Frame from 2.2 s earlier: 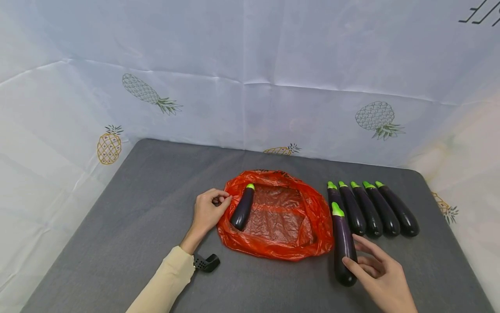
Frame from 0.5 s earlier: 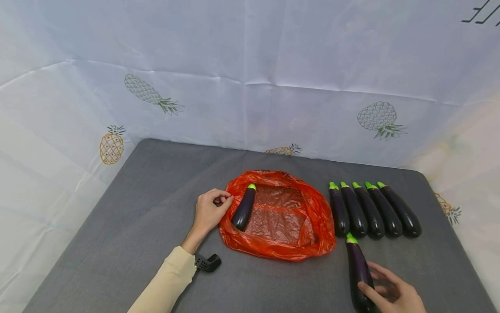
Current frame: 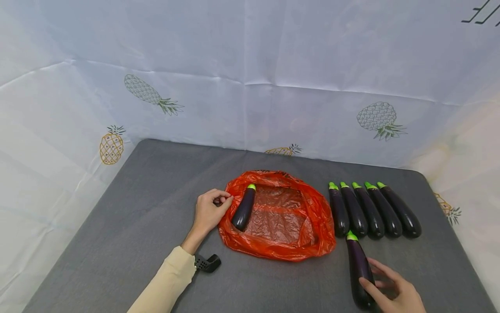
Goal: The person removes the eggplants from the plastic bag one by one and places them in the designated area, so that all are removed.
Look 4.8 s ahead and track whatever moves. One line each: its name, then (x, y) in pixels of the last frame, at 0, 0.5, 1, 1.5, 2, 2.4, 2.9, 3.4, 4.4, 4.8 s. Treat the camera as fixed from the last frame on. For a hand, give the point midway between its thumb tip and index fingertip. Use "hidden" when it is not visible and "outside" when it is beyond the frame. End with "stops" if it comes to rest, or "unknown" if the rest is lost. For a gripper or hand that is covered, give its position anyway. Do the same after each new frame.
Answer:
right hand: (367, 273) (373, 265) (375, 254) (359, 244) (334, 233) (317, 228) (294, 218) (266, 213) (250, 207) (247, 206)

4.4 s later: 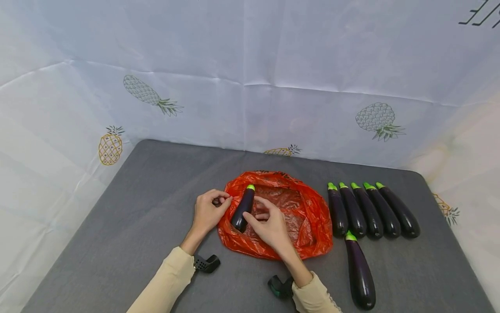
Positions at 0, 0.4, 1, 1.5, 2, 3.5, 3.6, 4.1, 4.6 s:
dark purple eggplant: (244, 209) (244, 209) (243, 209) (246, 210) (250, 212) (270, 208) (273, 210) (287, 217) (307, 225)
right hand: (249, 208) (246, 207) (243, 207) (247, 208) (251, 210) (272, 208) (275, 210) (290, 217) (312, 225)

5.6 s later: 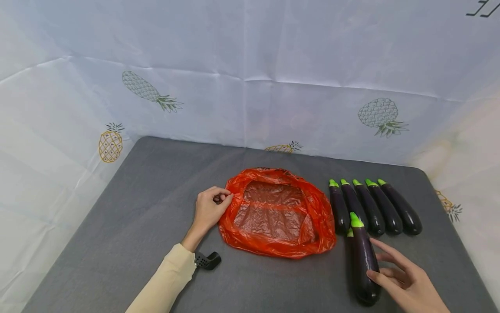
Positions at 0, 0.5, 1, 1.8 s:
dark purple eggplant: (364, 260) (386, 273) (384, 277) (379, 271)
right hand: (373, 259) (395, 270) (394, 278) (387, 275)

